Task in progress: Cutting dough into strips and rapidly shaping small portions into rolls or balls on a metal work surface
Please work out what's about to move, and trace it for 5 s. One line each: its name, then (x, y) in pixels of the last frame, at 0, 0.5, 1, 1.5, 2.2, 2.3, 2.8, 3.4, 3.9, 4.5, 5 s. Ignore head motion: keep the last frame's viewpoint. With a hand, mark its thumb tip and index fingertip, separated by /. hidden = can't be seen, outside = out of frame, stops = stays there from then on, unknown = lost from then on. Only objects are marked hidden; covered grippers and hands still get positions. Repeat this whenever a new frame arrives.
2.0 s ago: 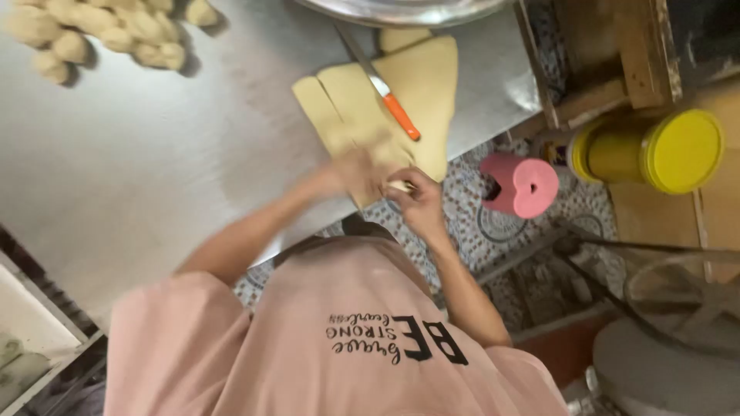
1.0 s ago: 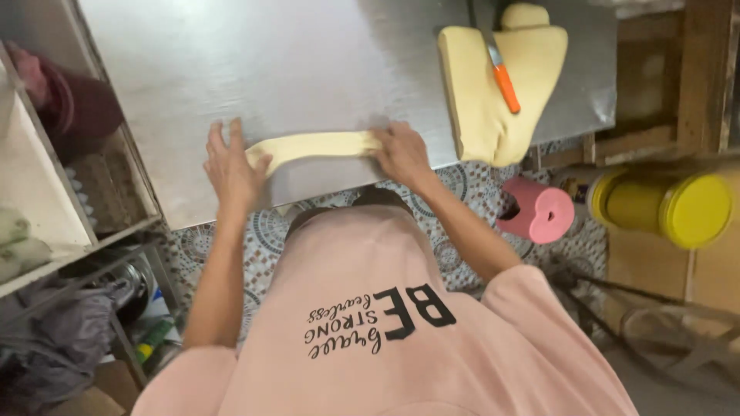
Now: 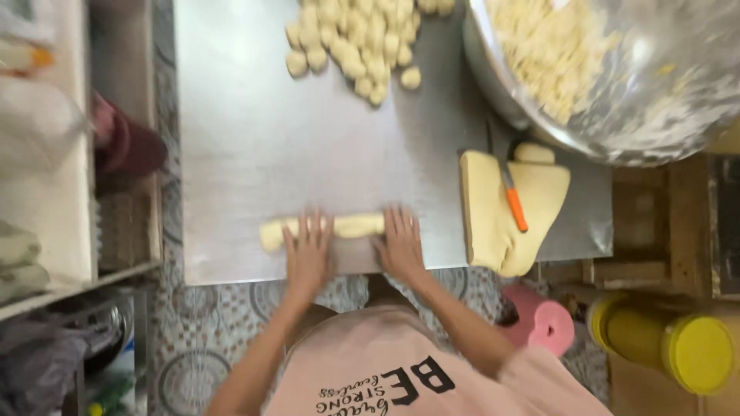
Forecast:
dough strip: (333, 228) (330, 258) (352, 249) (330, 252) (351, 223) (350, 241) (341, 208) (342, 243) (352, 241) (358, 220) (360, 232)
left hand: (331, 258)/(334, 217) (388, 258)/(394, 235) (393, 242)/(390, 251) (364, 238)/(368, 244) (357, 228)/(348, 231) (356, 230)/(352, 241) (344, 228)/(331, 172) (349, 238)/(353, 233) (360, 222)/(365, 229) (371, 224)/(371, 191) (368, 232)/(366, 209)
right hand: (371, 240)/(383, 209) (386, 249)/(400, 249) (391, 189)/(407, 194) (346, 223)/(339, 206) (347, 209)/(363, 209) (329, 242)/(336, 210) (349, 230)/(351, 181) (377, 183)/(402, 164) (339, 235)/(350, 208) (357, 200)/(375, 194) (399, 173)/(434, 134)

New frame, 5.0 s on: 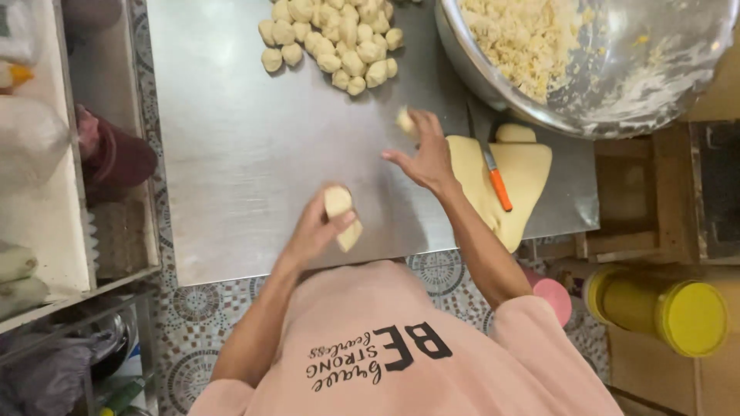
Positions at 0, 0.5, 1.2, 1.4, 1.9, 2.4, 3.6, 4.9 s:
orange-handled knife: (489, 161) (489, 161) (489, 161) (489, 161) (489, 161) (489, 161) (515, 242) (449, 254)
large dough slab: (503, 185) (503, 185) (503, 185) (503, 185) (503, 185) (503, 185) (501, 177) (433, 181)
dough strip: (342, 216) (361, 236) (354, 232) (375, 225) (319, 218) (337, 277) hidden hidden
left hand: (350, 215)/(347, 193) (363, 216)/(373, 219) (363, 221)/(372, 206) (384, 224)/(385, 236) (321, 234)/(320, 234) (347, 280)/(352, 274) (492, 137)/(479, 112) (381, 160)/(378, 145)
right hand: (377, 156)/(408, 114) (349, 202)/(362, 208) (336, 239)/(336, 214) (368, 179)/(386, 196) (301, 213)/(312, 206) (353, 200)/(376, 158) (483, 236)/(490, 241) (441, 275)/(437, 268)

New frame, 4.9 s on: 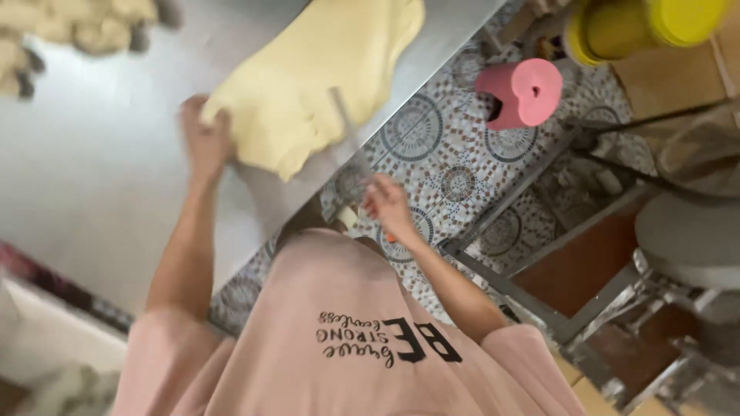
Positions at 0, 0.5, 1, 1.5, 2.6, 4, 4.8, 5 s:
orange-handled knife: (363, 162) (319, 119) (222, 107) (369, 211) (275, 54) (357, 46) stops
large dough slab: (312, 79) (293, 64) (332, 59) stops
dough strip: hidden hidden hidden (270, 155) (233, 181) (168, 223) (178, 241) (236, 213)
left hand: (223, 113)/(207, 98) (278, 141)/(275, 136) (216, 124)/(205, 120) unknown
right hand: (372, 185)/(365, 178) (338, 160)/(333, 151) (268, 144)/(237, 115) (399, 233)/(375, 209) (326, 91)/(283, 50) (294, 54)/(284, 14) (114, 283)/(99, 259) (179, 202)/(202, 193)

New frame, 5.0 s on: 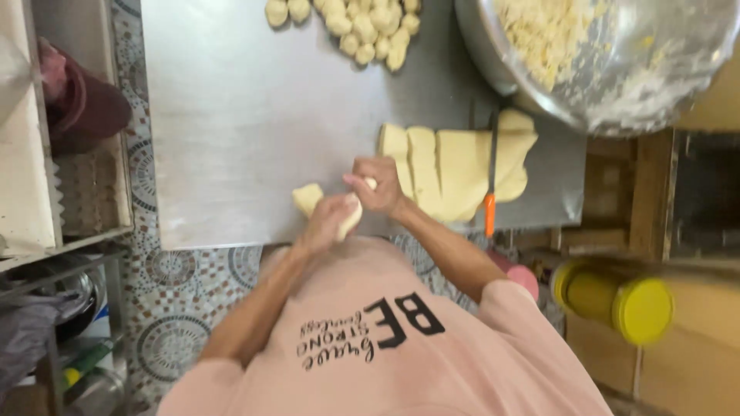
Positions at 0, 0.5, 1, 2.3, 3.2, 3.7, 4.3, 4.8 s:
dough strip: (332, 208) (344, 184) (324, 178) (341, 228) (354, 238) (323, 204) (283, 193) (284, 175)
left hand: (357, 206)/(363, 208) (352, 195)/(352, 174) (339, 200)/(332, 166) (351, 209)/(361, 212) (344, 214)/(350, 203) (325, 200)/(330, 194) (318, 203)/(308, 172) (306, 190)/(295, 160)
right hand: (344, 175)/(357, 181) (343, 176)/(356, 170) (369, 152)/(402, 111) (346, 171)/(356, 183) (368, 144)/(383, 140) (314, 181)/(322, 164) (404, 107)/(419, 65) (360, 207)/(365, 187)

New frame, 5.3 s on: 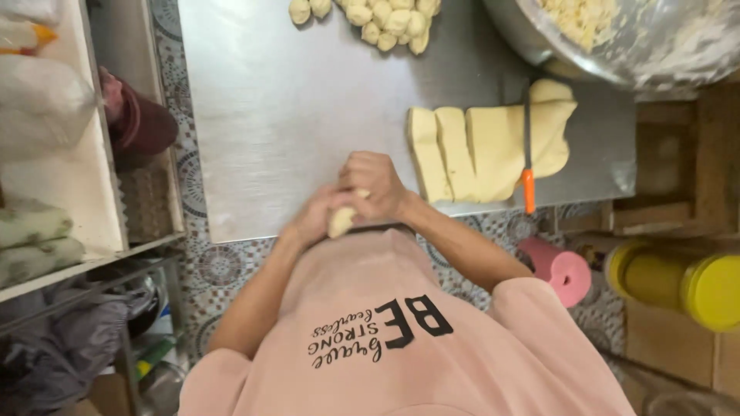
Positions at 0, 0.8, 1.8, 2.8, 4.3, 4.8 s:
dough strip: (343, 216) (353, 213) (351, 200) (493, 215) hidden hidden
dough strip: (428, 154) (428, 154) (428, 154) (403, 189) (362, 142) (352, 192)
left hand: (346, 196)/(354, 200) (364, 191)/(370, 190) (354, 219)/(353, 230) (399, 196)/(399, 167) (372, 164)/(351, 114) (363, 195)/(355, 191)
right hand: (333, 205)/(343, 195) (340, 187)/(352, 182) (350, 155)/(367, 165) (480, 219)/(489, 204) (351, 155)/(355, 125) (369, 127)/(387, 115)

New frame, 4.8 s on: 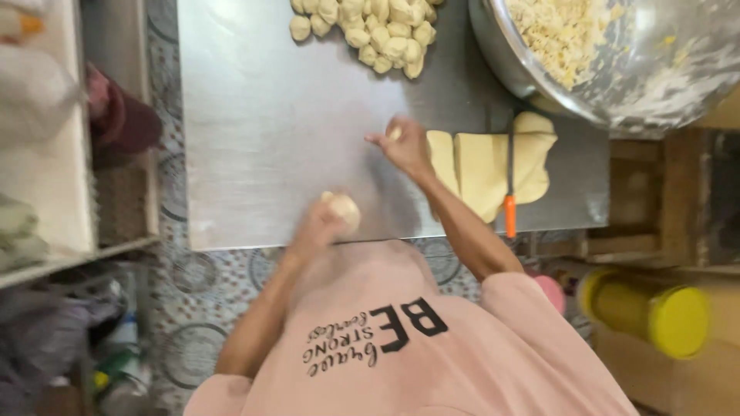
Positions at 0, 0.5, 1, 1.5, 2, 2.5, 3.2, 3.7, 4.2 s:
dough strip: (340, 211) (343, 217) (353, 159) (359, 195) (370, 213) (354, 166) (335, 188) (284, 157) (331, 197)
left hand: (351, 215)/(343, 211) (355, 188)/(359, 193) (356, 184)/(344, 149) (372, 195)/(368, 168) (371, 182)/(378, 182) (356, 170)/(339, 122) (357, 207)/(344, 195) (300, 150)/(282, 124) (333, 193)/(337, 180)
right hand: (360, 148)/(378, 138) (338, 194)/(351, 189) (345, 178)/(349, 148) (386, 124)/(415, 107) (358, 196)/(364, 160) (365, 158)/(378, 113) (417, 137)/(437, 100) (410, 227)/(414, 202) (326, 190)/(331, 166)

